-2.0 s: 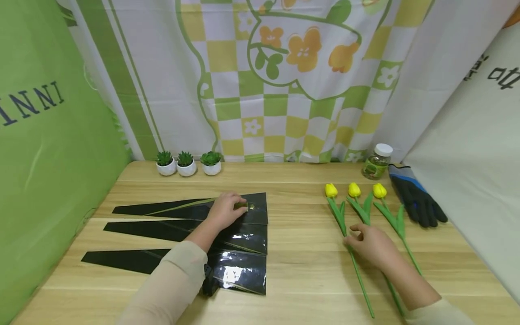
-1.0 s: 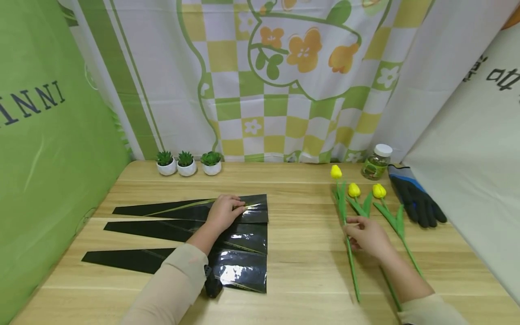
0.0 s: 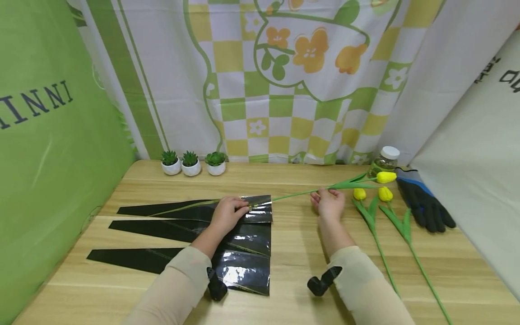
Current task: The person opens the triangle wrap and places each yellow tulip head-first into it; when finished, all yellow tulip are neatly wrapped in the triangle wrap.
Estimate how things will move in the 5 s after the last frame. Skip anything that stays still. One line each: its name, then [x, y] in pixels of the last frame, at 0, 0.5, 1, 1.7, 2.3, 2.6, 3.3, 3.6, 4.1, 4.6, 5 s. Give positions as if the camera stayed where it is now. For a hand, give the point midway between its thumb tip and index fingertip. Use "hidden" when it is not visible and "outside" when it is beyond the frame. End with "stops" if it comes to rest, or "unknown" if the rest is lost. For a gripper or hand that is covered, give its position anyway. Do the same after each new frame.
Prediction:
yellow artificial tulip: [322, 190] [294, 199] [281, 203] [278, 206] [278, 206] [278, 207] [258, 210] [256, 209] stops
right hand: [327, 188] [303, 196] [286, 200] [287, 207] [299, 201] [303, 204] [281, 209] [281, 209] [315, 203] stops

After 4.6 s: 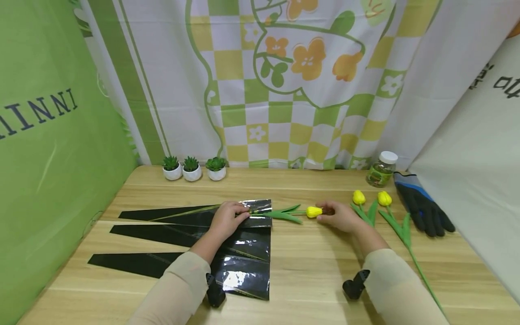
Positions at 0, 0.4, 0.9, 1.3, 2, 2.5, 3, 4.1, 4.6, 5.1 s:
yellow artificial tulip: [254, 214] [252, 213] [241, 213] [232, 211] [218, 211] [209, 211] [203, 212] [201, 212] [201, 213] [203, 205]
right hand: [319, 210] [316, 208] [306, 205] [297, 206] [284, 208] [275, 208] [270, 208] [271, 212] [292, 213] [331, 227]

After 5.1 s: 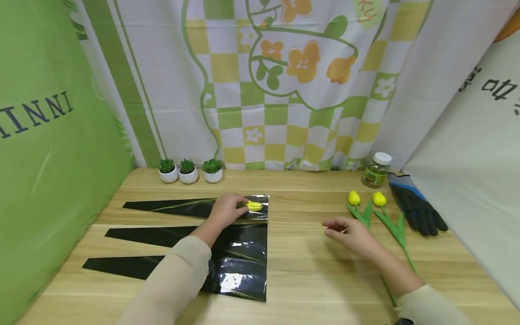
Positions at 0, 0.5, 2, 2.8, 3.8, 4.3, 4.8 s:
yellow artificial tulip: [375, 251] [375, 251] [370, 251] [335, 227] [316, 217] [317, 214] [320, 212]
left hand: [253, 205] [253, 198] [247, 207] [252, 237] [258, 242] [257, 237] [256, 235]
right hand: [327, 227] [363, 244] [369, 246] [336, 222] [319, 214] stops

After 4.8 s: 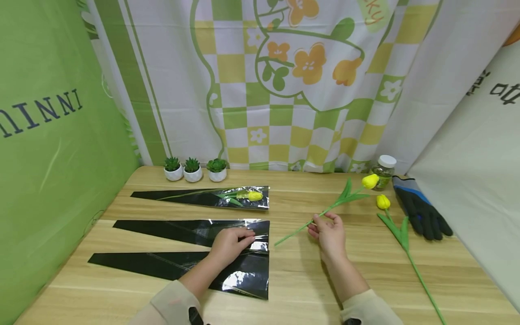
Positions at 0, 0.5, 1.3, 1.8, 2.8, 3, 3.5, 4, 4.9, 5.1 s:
yellow artificial tulip: [323, 213] [320, 215] [296, 223] [289, 226] [282, 232] [281, 233] [280, 235] [280, 235] [270, 234] [264, 234]
right hand: [321, 213] [321, 213] [298, 222] [289, 225] [289, 235] [289, 237] [294, 232] [303, 227] [292, 236] [286, 236]

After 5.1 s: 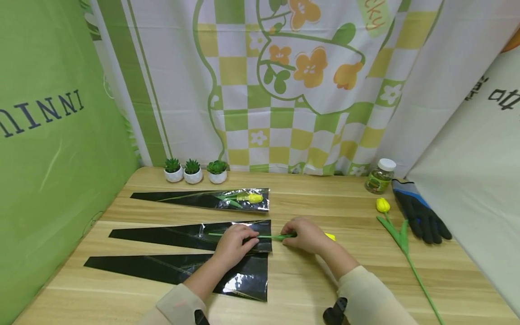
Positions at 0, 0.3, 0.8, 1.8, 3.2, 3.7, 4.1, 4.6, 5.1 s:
yellow artificial tulip: [264, 237] [260, 237] [259, 237] [258, 236] [222, 234] [213, 234] [206, 235] [202, 234] [199, 235]
right hand: [286, 238] [281, 238] [291, 229] [319, 237] [285, 231] [277, 234] [273, 234] [270, 234] [269, 235]

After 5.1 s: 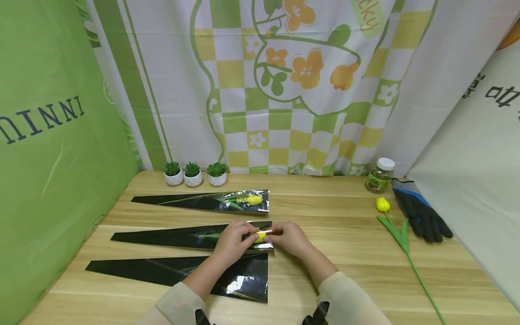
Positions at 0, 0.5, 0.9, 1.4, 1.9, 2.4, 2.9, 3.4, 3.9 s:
yellow artificial tulip: [199, 237] [198, 234] [197, 230] [197, 221] [198, 216] stops
yellow artificial tulip: [410, 262] [410, 262] [410, 262] [410, 262] [410, 262] [410, 262] [414, 265] [410, 263] [390, 252]
black triangular flower sleeve: [199, 237] [199, 237] [199, 231] [200, 222] [199, 218] stops
left hand: [263, 232] [264, 235] [261, 230] [260, 221] [259, 217] [259, 214] [259, 212] [258, 212] [255, 217]
right hand: [268, 236] [279, 234] [305, 233] [343, 237] [381, 241] [405, 250] [412, 262] [408, 259] [390, 251]

